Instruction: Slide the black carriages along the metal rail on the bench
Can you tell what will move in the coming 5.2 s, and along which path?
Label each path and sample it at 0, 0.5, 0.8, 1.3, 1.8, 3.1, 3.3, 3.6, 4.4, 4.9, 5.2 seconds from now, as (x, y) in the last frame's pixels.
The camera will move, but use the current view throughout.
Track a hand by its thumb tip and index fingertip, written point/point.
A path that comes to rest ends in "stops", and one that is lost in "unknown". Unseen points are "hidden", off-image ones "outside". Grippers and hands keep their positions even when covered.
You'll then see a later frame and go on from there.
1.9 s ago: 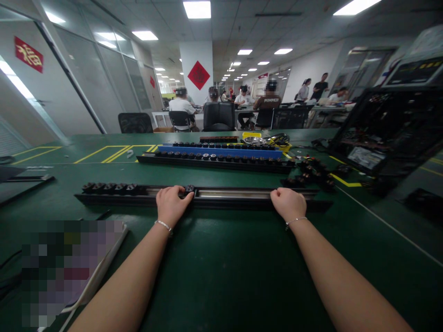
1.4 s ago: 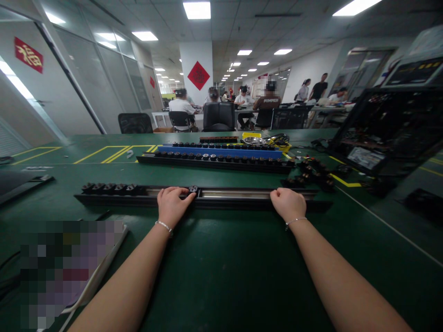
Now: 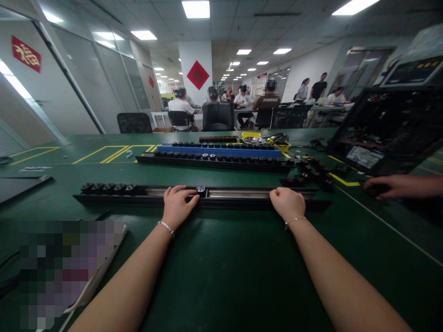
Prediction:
black carriage block: (201, 191) (203, 191) (205, 191) (207, 192) (209, 192) (214, 192) (214, 192) (216, 192) (219, 192) stops
left hand: (197, 195)/(196, 193) (199, 197)/(198, 192) (200, 198)/(199, 192) (201, 201)/(201, 193) (203, 202)/(203, 194) (203, 205)/(208, 196) (202, 205)/(209, 196) (202, 205)/(210, 196) (206, 209)/(212, 196) stops
right hand: (275, 191)/(274, 201) (275, 191)/(275, 201) (275, 191)/(275, 201) (275, 191)/(275, 202) (275, 191)/(275, 201) (275, 191)/(275, 201) (275, 191)/(274, 200) (274, 191)/(274, 201) (240, 194)/(238, 189) (223, 195)/(225, 188) (221, 195)/(223, 187)

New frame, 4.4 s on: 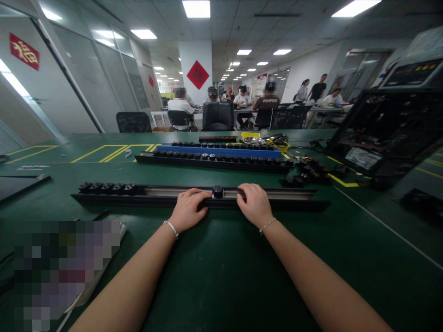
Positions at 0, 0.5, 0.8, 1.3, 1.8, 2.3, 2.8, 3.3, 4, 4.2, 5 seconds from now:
black carriage block: (218, 192) (219, 191) (220, 191) (223, 192) (224, 192) (227, 191) (229, 191) (231, 191) (234, 191) (235, 191) (239, 191)
left hand: (205, 209)/(211, 196) (206, 209)/(212, 196) (207, 209)/(213, 196) (209, 212)/(216, 196) (210, 213)/(215, 197) (209, 212)/(215, 197) (208, 207)/(213, 196) (203, 197)/(203, 188) stops
right hand: (239, 194)/(237, 189) (222, 195)/(224, 188) (220, 195)/(222, 187) (220, 193)/(224, 187) (222, 193)/(225, 189) (225, 192)/(228, 189) (228, 191)/(231, 190) (230, 192)/(232, 190) (233, 192)/(235, 190) (233, 192)/(236, 190) (237, 192)/(239, 190)

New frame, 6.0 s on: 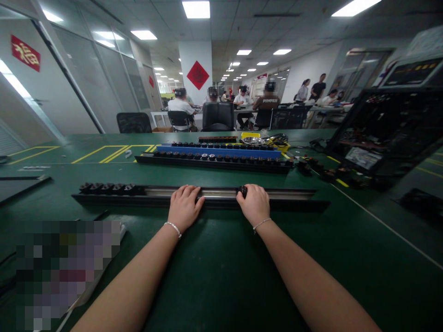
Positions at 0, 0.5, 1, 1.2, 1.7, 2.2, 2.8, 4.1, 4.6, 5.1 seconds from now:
black carriage block: (244, 191) (246, 191) (248, 191) (248, 191) (250, 191) (252, 191) (256, 191) (261, 190) stops
right hand: (241, 192)/(243, 190) (242, 193)/(247, 192) (245, 193)/(249, 192) (245, 193)/(249, 191) (247, 193)/(251, 192) (248, 193)/(253, 192) (252, 193)/(257, 192) (257, 193)/(261, 193) stops

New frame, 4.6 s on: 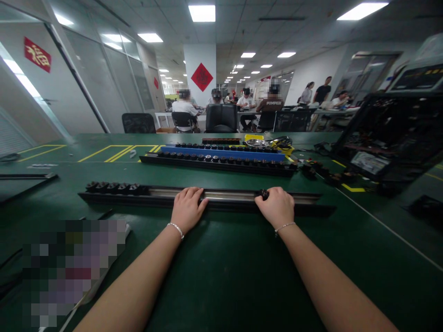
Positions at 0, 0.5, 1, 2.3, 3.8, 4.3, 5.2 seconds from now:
black carriage block: (266, 194) (266, 193) (268, 192) (275, 192) (282, 193) (285, 193) (291, 193)
left hand: (207, 199)/(204, 190) (205, 200)/(205, 192) (201, 199)/(205, 198) stops
right hand: (261, 196)/(266, 195) (262, 196)/(265, 194) (264, 195)/(267, 193) (270, 195)/(274, 193) (277, 194)/(281, 194) (279, 194)/(284, 193) (283, 194)/(289, 194)

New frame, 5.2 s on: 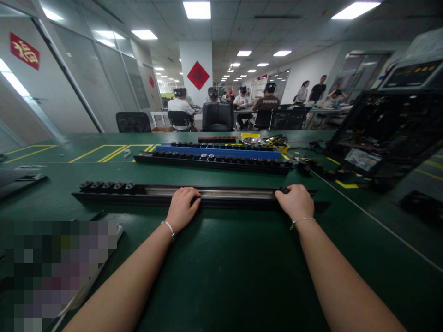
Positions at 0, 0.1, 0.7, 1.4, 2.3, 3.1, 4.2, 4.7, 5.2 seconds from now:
black carriage block: (286, 191) (287, 191) (290, 191) (293, 191) (296, 191) (300, 191) (306, 191) (310, 192) (313, 192)
right hand: (279, 191)/(284, 192) (279, 191)/(284, 192) (283, 191)/(289, 191) (285, 190)/(292, 191) (288, 190)/(295, 191) (292, 191)/(299, 192) (298, 190)/(304, 192) (303, 191)/(309, 192) (305, 191)/(311, 192)

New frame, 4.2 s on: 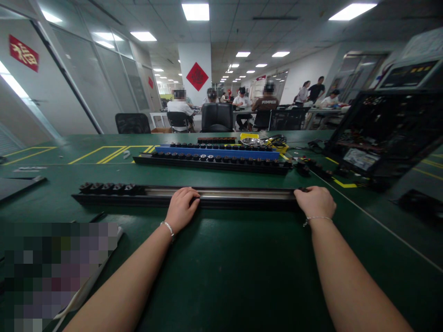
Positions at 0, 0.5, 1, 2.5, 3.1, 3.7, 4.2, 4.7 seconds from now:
black carriage block: (305, 191) (309, 191) (312, 191) (324, 193) hidden hidden hidden (349, 207)
right hand: (297, 190)/(303, 192) (302, 191)/(308, 191) (304, 191)/(309, 192) (315, 192)/(322, 192) unknown

